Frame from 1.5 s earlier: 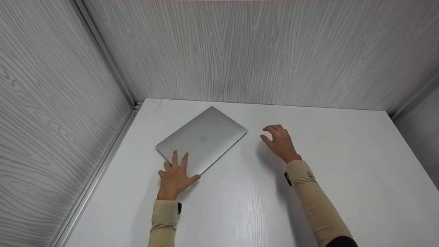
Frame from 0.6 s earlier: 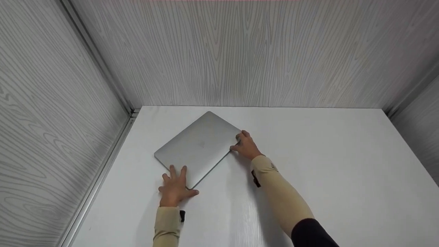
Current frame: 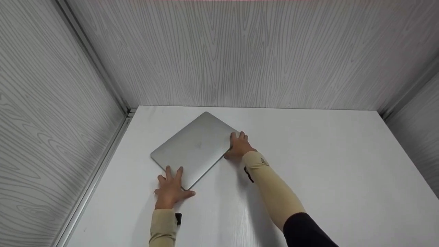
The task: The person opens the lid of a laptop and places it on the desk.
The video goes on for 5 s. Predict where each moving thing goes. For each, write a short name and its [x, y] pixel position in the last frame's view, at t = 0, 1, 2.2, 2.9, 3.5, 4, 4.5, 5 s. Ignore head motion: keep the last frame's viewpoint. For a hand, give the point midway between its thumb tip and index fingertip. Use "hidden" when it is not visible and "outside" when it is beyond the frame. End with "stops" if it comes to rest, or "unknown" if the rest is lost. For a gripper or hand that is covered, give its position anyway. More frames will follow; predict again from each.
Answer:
silver laptop: [197, 148] [196, 147] [199, 149] [202, 148] [205, 147] [212, 146] [217, 145] [225, 145]
left hand: [185, 178] [187, 173] [186, 173] [189, 170] [191, 169] [197, 167] [202, 165] unknown
right hand: [225, 143] [224, 141] [225, 146] [228, 144] [231, 146] [238, 148] [243, 148] [249, 150]

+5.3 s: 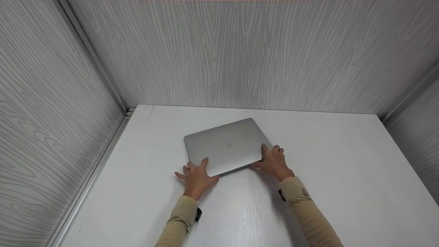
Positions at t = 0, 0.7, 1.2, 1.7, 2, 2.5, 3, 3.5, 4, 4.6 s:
silver laptop: [229, 146] [240, 149] [246, 150] [251, 151] [255, 152] [258, 154] stops
left hand: [210, 164] [219, 165] [224, 166] [227, 165] [231, 165] [234, 165] [235, 166] [236, 166] [234, 166] [226, 171]
right hand: [254, 153] [264, 157] [270, 161] [275, 163] [280, 166] [284, 169] [286, 171] [286, 170] [284, 172] [281, 169]

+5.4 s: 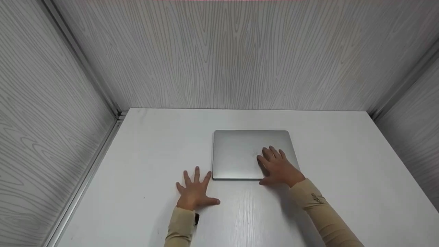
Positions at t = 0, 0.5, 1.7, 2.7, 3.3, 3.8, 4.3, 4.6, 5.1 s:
left hand: [212, 184] [213, 184] [235, 201] stops
right hand: [257, 166] [256, 165] [258, 168] [275, 169] [292, 170] [293, 168] [296, 162] [296, 157] [295, 153]

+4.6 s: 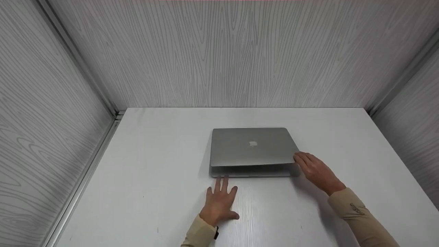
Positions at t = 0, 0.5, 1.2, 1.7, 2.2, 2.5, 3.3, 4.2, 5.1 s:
left hand: [235, 199] [234, 199] [234, 199] [232, 187] [234, 193] [234, 194] [234, 194] [233, 188] [230, 190]
right hand: [295, 154] [294, 148] [295, 135] [295, 130] [296, 124] [297, 119] [298, 116] [298, 115] [296, 106]

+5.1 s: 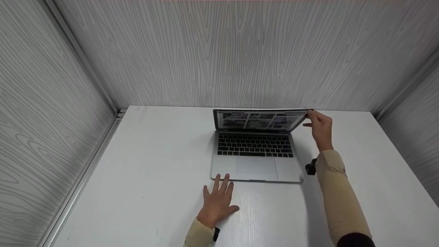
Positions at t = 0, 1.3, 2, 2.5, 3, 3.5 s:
right hand: [302, 108] [300, 101] [298, 112] [294, 111] [290, 118] [292, 120]

